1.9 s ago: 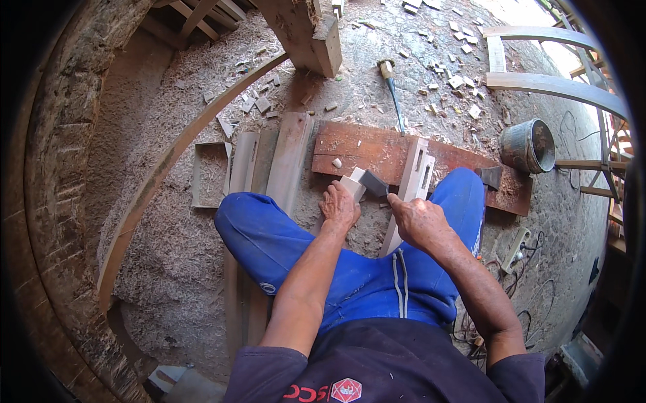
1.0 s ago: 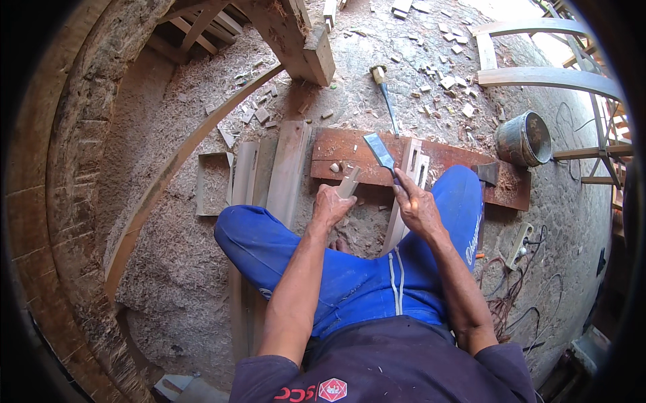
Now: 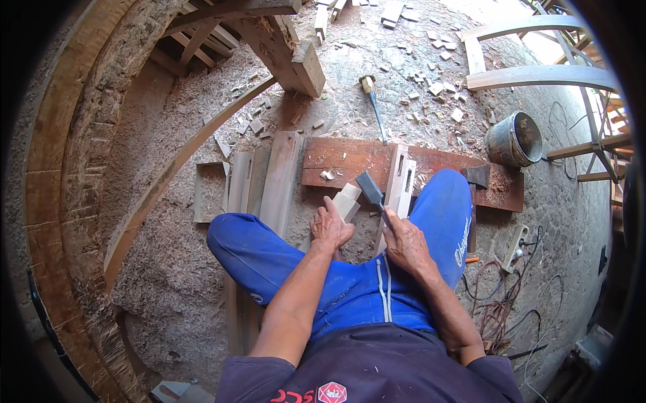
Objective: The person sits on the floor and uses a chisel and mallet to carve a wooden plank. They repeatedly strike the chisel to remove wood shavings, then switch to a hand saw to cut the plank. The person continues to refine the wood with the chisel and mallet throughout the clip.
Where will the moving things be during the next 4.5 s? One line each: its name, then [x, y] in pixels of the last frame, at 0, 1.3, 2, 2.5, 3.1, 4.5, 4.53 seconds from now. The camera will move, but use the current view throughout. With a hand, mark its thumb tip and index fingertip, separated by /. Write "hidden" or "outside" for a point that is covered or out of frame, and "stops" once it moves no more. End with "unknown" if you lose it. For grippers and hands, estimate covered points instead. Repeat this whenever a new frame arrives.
wide chisel with purple handle: [378, 203] [379, 212] [379, 213] [366, 195] [366, 196] [371, 201] [373, 202]
right hand: [386, 230]/[388, 207] [391, 236]/[388, 218] [389, 236]/[388, 220] [373, 214]/[372, 198] [378, 218]/[377, 205] [379, 212]/[374, 198] [381, 214]/[376, 200]

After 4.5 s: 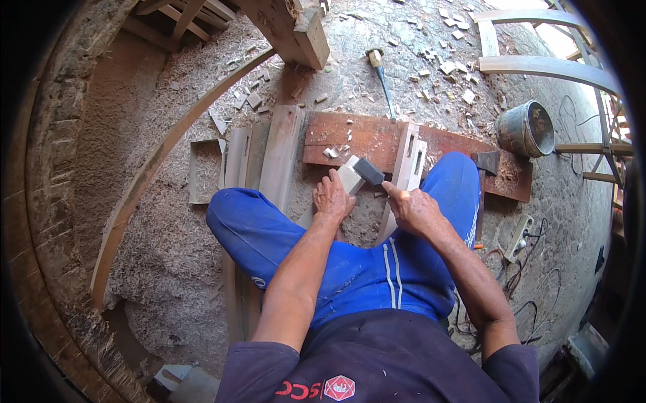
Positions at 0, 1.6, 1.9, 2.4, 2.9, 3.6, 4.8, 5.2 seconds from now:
short wooden plank with tenon ends: [343, 183] [331, 169] [341, 180] [349, 184] [357, 182] [343, 181] stops
wide chisel with purple handle: [380, 181] [383, 138] [408, 133] [414, 134] [387, 139] [390, 158] [380, 192] [380, 191]
left hand: [351, 199]/[332, 173] [311, 155]/[313, 154] [346, 181]/[334, 181] [347, 184]/[344, 170] [356, 165]/[368, 165] [350, 196]/[332, 177] [344, 191]/[334, 175] [343, 193]/[333, 175]
right hand: [388, 194]/[383, 179] [383, 181]/[380, 174] [396, 167]/[396, 161] [401, 166]/[400, 160] [375, 172]/[375, 165] [391, 191]/[400, 162] [390, 217]/[390, 199] [391, 217]/[390, 198]

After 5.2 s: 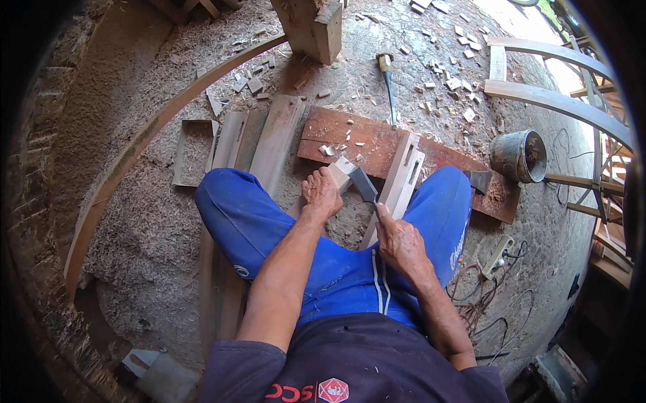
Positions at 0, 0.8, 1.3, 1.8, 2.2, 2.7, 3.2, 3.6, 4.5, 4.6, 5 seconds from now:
short wooden plank with tenon ends: [334, 180] [336, 185] [330, 178] [331, 182] [333, 178] [320, 169] [332, 187] stops
wide chisel with purple handle: [372, 198] [371, 199] [359, 179] [363, 182] [370, 174] [382, 165] [377, 171] [378, 204] [377, 197] [376, 194] [372, 186]
left hand: [332, 195]/[324, 176] [334, 199]/[325, 178] [330, 190]/[322, 173] [330, 192]/[322, 174] [328, 191]/[321, 174] [329, 180]/[303, 158] [340, 203]/[316, 177] [342, 195]/[321, 177] stops
right hand: [381, 226]/[382, 207] [379, 224]/[379, 205] [369, 201]/[368, 186] [372, 199]/[369, 186] [375, 190]/[373, 175] [383, 186]/[386, 168] [381, 195]/[385, 173] [383, 230]/[386, 208] [388, 219]/[385, 203] [389, 217]/[385, 202] [385, 206]/[381, 193]

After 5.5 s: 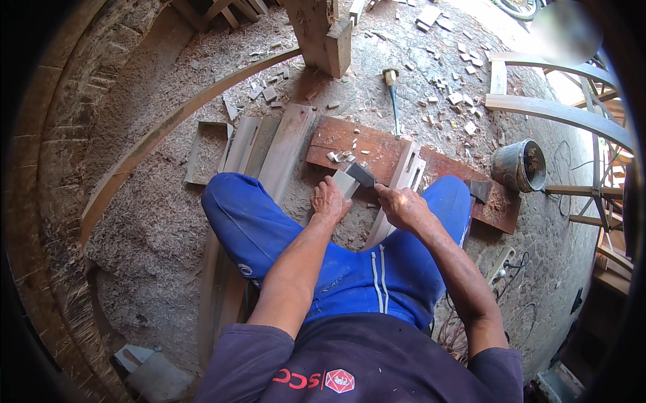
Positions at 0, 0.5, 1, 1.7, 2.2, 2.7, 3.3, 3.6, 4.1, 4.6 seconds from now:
short wooden plank with tenon ends: [340, 187] [334, 176] [360, 157] [383, 156] [392, 156] [387, 129] [455, 179] [459, 179] [401, 112] [208, 144]
wide chisel with purple handle: [370, 183] [370, 137] [359, 148] stops
left hand: [347, 202]/[328, 182] [347, 172]/[344, 159] [372, 166]/[359, 134] [389, 171]/[382, 130] [402, 132]/[403, 121] [373, 100]/[381, 92] [437, 167]/[447, 188] [440, 177]/[422, 179] [401, 151]/[386, 85] [237, 153]/[192, 135]
right hand: [383, 198]/[377, 187] [368, 157]/[374, 151] [372, 145]/[377, 146] [420, 152]/[418, 148] [420, 181]/[427, 165] [434, 180]/[434, 166] [452, 193]/[471, 167] [448, 191]/[474, 162] [440, 154]/[406, 125] [370, 167]/[369, 154]

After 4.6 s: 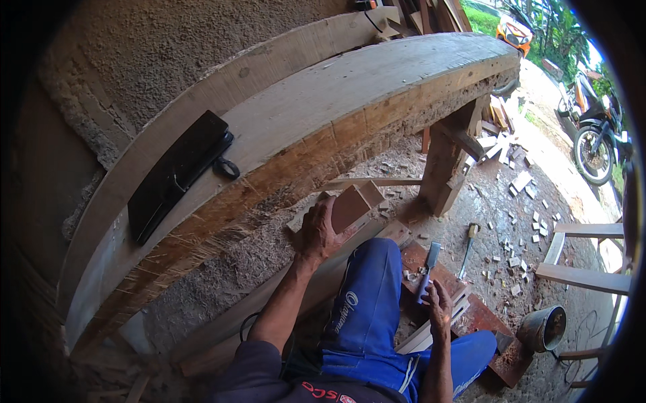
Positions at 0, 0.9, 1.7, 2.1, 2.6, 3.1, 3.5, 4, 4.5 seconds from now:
short wooden plank with tenon ends: [341, 210] hidden hidden [321, 259] [325, 267] [322, 259] [330, 250] [341, 237] [353, 224]
left hand: [356, 229]/[335, 196] [354, 272]/[345, 250] [357, 261]/[354, 236] [329, 267]/[317, 245] [326, 275]/[318, 256] [320, 265]/[315, 252] [319, 259]/[315, 251] [328, 256]/[324, 252] [348, 229]/[350, 217]
right hand: [432, 289]/[435, 280] [450, 401]/[453, 397] outside outside [410, 394]/[416, 388] [395, 366]/[395, 358] [367, 393]/[365, 388] outside unknown

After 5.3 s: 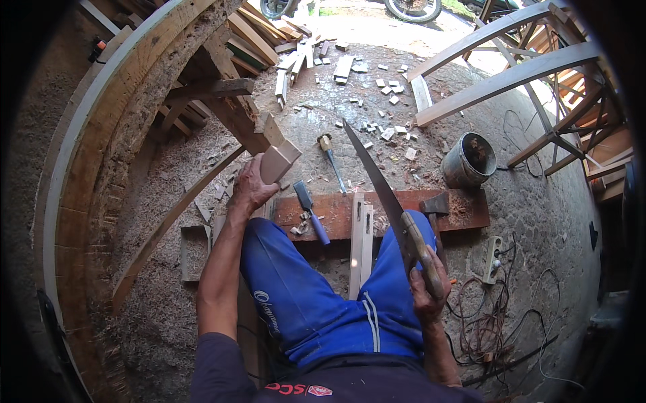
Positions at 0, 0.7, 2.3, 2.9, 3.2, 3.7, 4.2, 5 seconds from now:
short wooden plank with tenon ends: [271, 168] [345, 207] [337, 218] [335, 214] stops
hand saw with wooden handle: [394, 210] [415, 253] [397, 209] [391, 198] [398, 231] [400, 238] [407, 247] [391, 202]
left hand: [279, 187]/[267, 158] [369, 193]/[367, 187] [368, 193]/[364, 196] [366, 191]/[363, 190] [366, 189]/[363, 190] [366, 187]/[363, 189] [366, 188]/[362, 190] [362, 185]/[359, 185]
right hand: [416, 270]/[426, 248] [417, 305]/[429, 287] [399, 261]/[406, 240] [394, 256]/[400, 234] [412, 292]/[417, 269] [415, 301]/[423, 278] [421, 308]/[428, 286] [403, 265]/[403, 236]

